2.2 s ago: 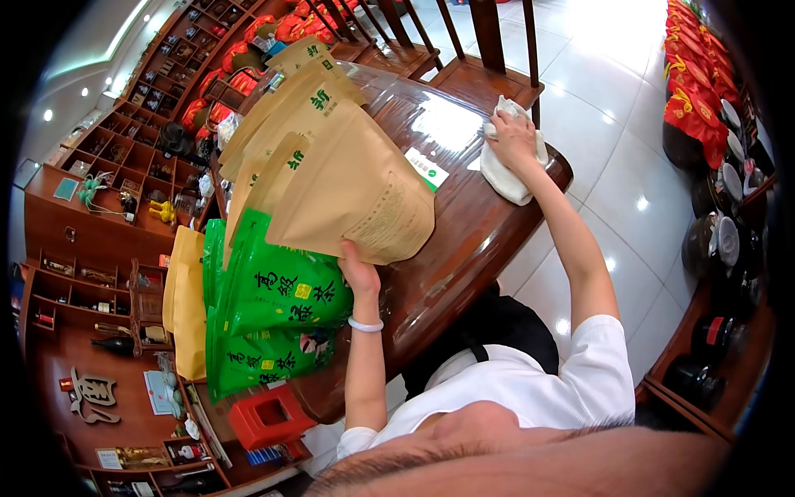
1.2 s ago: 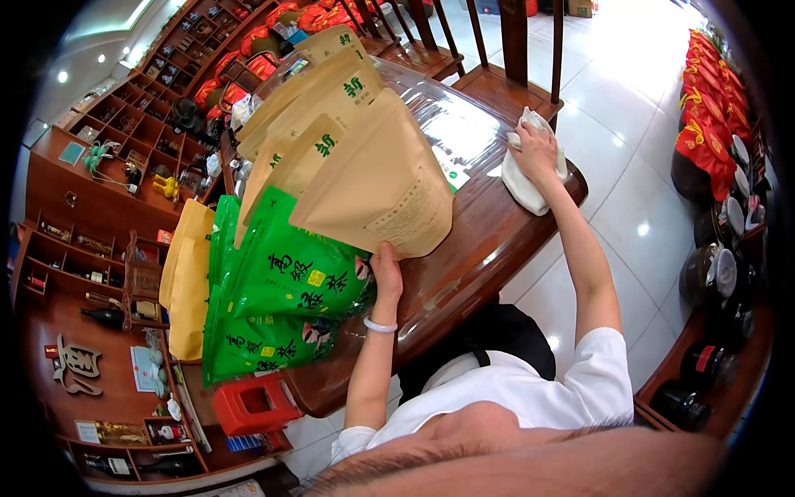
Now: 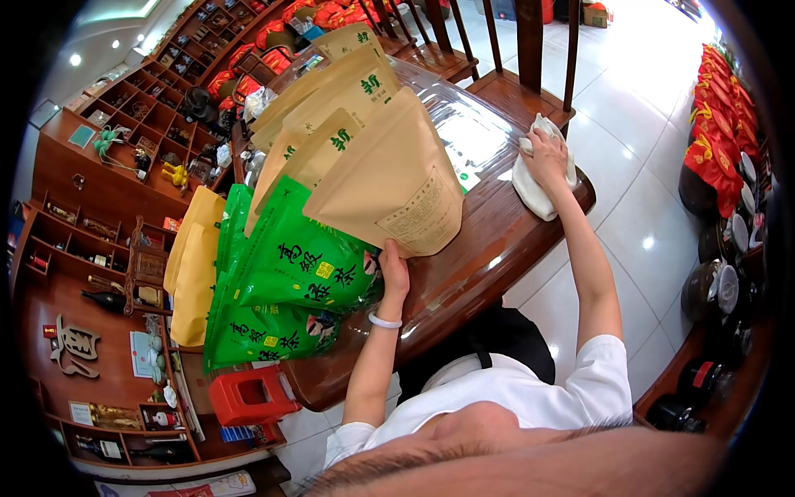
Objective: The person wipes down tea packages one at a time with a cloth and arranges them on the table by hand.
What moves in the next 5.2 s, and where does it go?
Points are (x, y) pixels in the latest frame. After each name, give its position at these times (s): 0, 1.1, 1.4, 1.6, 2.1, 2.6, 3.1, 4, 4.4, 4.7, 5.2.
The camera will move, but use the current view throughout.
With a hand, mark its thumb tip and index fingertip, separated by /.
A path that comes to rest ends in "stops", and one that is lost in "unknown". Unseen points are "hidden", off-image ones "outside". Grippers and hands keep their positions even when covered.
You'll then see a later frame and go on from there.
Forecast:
kraft paper tea pouch: (394, 183) (391, 184) (391, 185) (390, 185) (390, 186) (391, 187) (414, 170) (418, 168) (416, 169) (418, 171) (416, 203)

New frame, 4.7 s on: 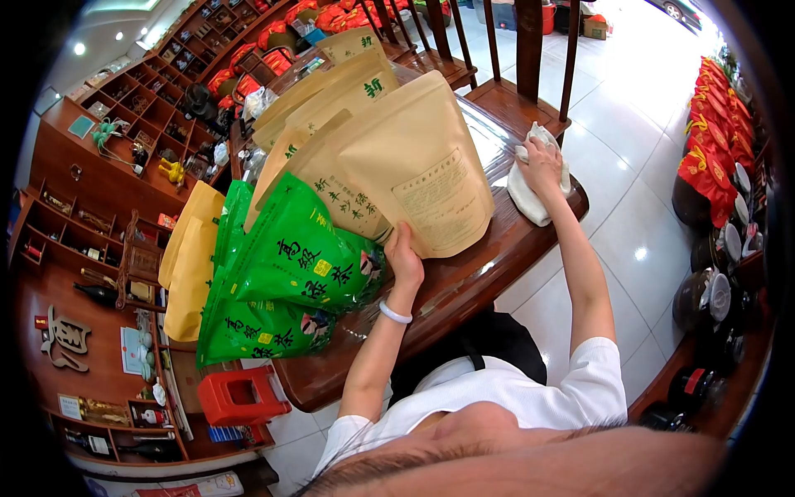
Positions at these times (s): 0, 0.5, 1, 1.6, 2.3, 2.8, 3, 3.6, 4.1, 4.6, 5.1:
white cloth: (532, 189) (528, 194) (456, 135) (413, 77) (529, 114) (616, 180) (609, 189) (524, 183) (516, 208) (401, 174) (506, 166)
kraft paper tea pouch: (420, 171) (417, 204) (417, 201) (425, 198) (420, 198) (455, 146) (443, 109) (419, 62) stops
kraft paper tea pouch: (350, 43) (350, 43) (350, 43) (344, 50) (457, 76) (563, 120) (556, 134) (462, 159) (449, 152) (467, 134) (449, 152)
left hand: (399, 224)/(409, 213) (390, 255)/(399, 258) (407, 267)/(410, 267) (414, 262)/(411, 261) (430, 263)/(428, 258) (476, 209)/(469, 223) (473, 168)/(468, 179) (407, 185)/(425, 168) (393, 162)/(401, 152) (396, 166)/(405, 149) (385, 166)/(407, 158)
right hand: (520, 159)/(526, 143) (512, 164)/(516, 156) (442, 129)/(446, 110) (377, 58)/(382, 55) (523, 68)/(525, 67) (634, 126)/(629, 127) (627, 137)/(622, 136) (523, 132)/(518, 132) (519, 196)/(532, 168) (420, 196)/(404, 177) (503, 155)/(513, 135)

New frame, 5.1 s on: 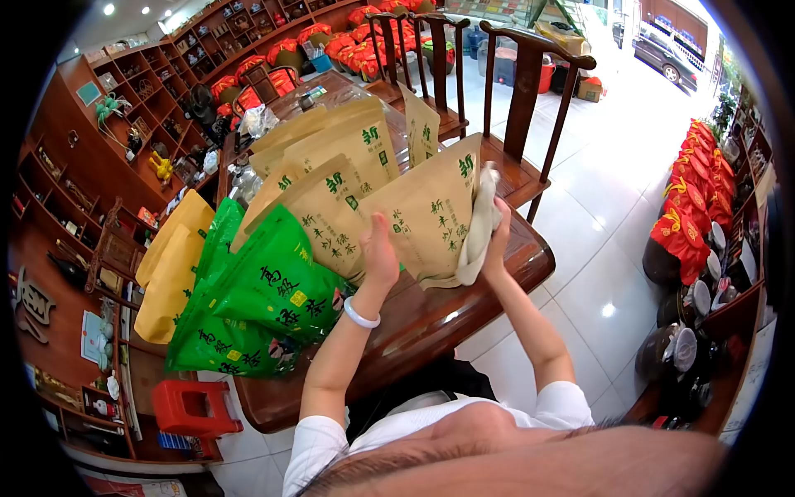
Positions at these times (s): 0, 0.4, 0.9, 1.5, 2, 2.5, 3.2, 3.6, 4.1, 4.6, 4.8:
white cloth: (479, 226) (420, 256) (496, 226) (476, 249) (474, 264) (474, 266) (496, 229) (430, 206) (453, 181) (433, 235) (472, 169)
kraft paper tea pouch: (430, 216) (433, 204) (428, 210) (425, 203) (425, 213) (424, 213) (426, 212) (409, 210) (409, 213) (418, 199) (414, 208)
left hand: (370, 215)/(391, 209) (364, 207)/(393, 208) (390, 222)/(400, 224) (389, 228)/(399, 228) (392, 248)/(401, 247) (391, 248)/(402, 246) (392, 248)/(401, 252) (393, 254)/(397, 256) stops
right hand: (478, 216)/(491, 198) (415, 276)/(414, 259) (514, 214)/(513, 204) (483, 230)/(486, 219) (471, 249)/(474, 231) (472, 252)/(474, 230) (502, 226)/(512, 211) (437, 232)/(435, 214) (437, 207)/(449, 182) (445, 241)/(445, 222) (472, 183)/(481, 162)

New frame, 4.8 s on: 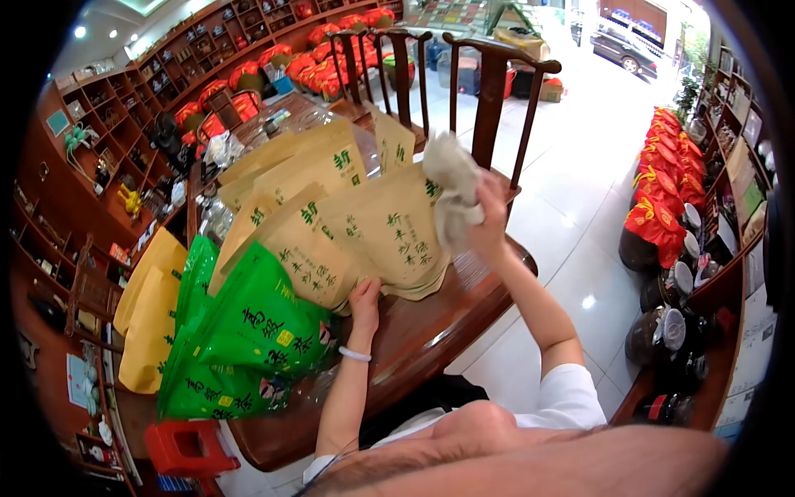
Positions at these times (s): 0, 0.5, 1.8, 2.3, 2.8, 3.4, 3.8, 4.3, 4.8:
white cloth: (453, 189) (478, 239) (384, 199) (454, 275) (452, 255) (454, 259) (464, 242) (467, 232) (404, 318)
kraft paper tea pouch: (393, 231) (397, 225) (377, 234) (397, 227) (392, 225) (393, 228) (390, 226) (390, 225) (309, 194)
left hand: (377, 281)/(379, 278) (378, 283)/(381, 279) (378, 283)/(379, 282) (378, 283)/(380, 283) (377, 284)/(377, 276) (374, 282)/(377, 278) (375, 282)/(378, 277) (353, 251)/(355, 248) (261, 254)/(265, 241)
right hand: (454, 202)/(463, 181) (484, 251)/(486, 237) (392, 229)/(376, 195) (461, 287)/(446, 280) (443, 243)/(441, 234) (444, 250)/(442, 241) (461, 239)/(460, 227) (465, 234)/(465, 223) (408, 329)/(392, 323)

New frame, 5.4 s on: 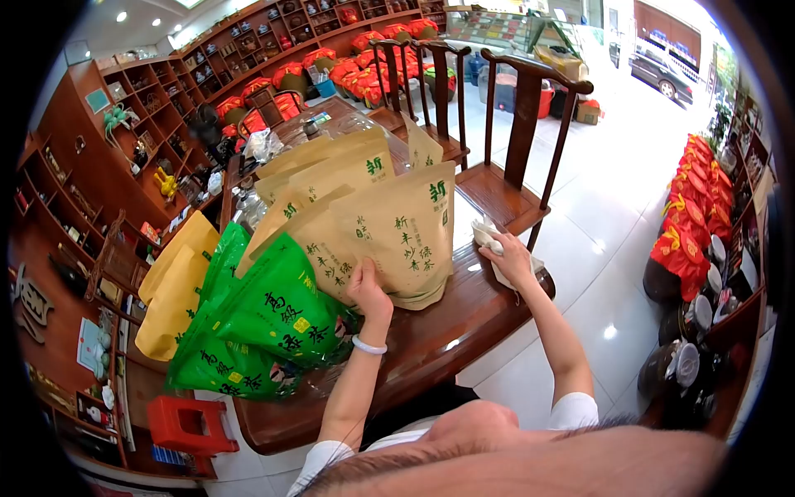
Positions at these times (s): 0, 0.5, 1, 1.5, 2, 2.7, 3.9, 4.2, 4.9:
white cloth: (497, 252) (486, 244) (479, 247) (429, 187) (413, 177) (480, 269) (449, 234) (420, 241) (488, 277)
kraft paper tea pouch: (422, 145) (422, 145) (422, 145) (400, 136) (364, 117) stops
kraft paper tea pouch: (400, 236) (413, 233) (411, 231) (417, 235) (422, 235) (427, 236) (423, 155) (417, 149) (417, 149)
kraft paper tea pouch: (348, 174) (348, 174) (348, 174) (348, 174) (348, 174) (348, 174) (348, 174) (348, 174) (436, 224)
left hand: (365, 260)/(371, 257) (394, 284)/(395, 277) (394, 286)/(395, 282) (395, 288)/(395, 285) (395, 287)/(395, 282) (400, 287)/(400, 281) (408, 292)/(409, 291) (406, 292)/(409, 292) (402, 288)/(390, 273)
right hand: (484, 253)/(494, 237) (464, 225)/(463, 221) (440, 218)/(444, 210) (419, 180)/(422, 177) (415, 185)/(411, 175) (465, 243)/(460, 236) (452, 195)/(457, 193) (403, 200)/(408, 192) (489, 231)/(488, 233)

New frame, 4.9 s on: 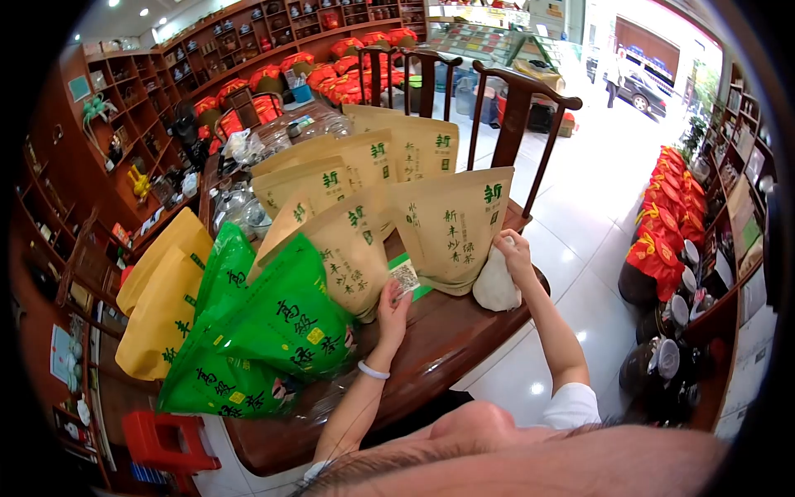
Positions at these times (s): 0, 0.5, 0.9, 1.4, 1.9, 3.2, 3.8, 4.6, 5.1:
white cloth: (496, 281) (498, 287) (536, 200) (459, 303) (424, 243) (495, 288) (460, 300) (500, 277) (499, 278)
kraft paper tea pouch: (452, 229) (457, 235) (455, 245) (456, 231) (459, 218) (443, 231) stops
left hand: (408, 294)/(394, 279) (432, 275)/(436, 269) (427, 289)/(433, 291) (426, 285)/(432, 286) (427, 288)/(432, 287) (414, 279)/(420, 277) (415, 278)/(420, 278) (416, 279)/(421, 282) (427, 285)/(422, 273)
right hand: (496, 236)/(495, 239) (495, 287)/(517, 259) (533, 204)/(553, 185) (465, 314)/(463, 298) (439, 269)/(428, 253) (492, 284)/(497, 272) (460, 317)/(453, 303) (483, 273)/(480, 254) (481, 271)/(481, 255)

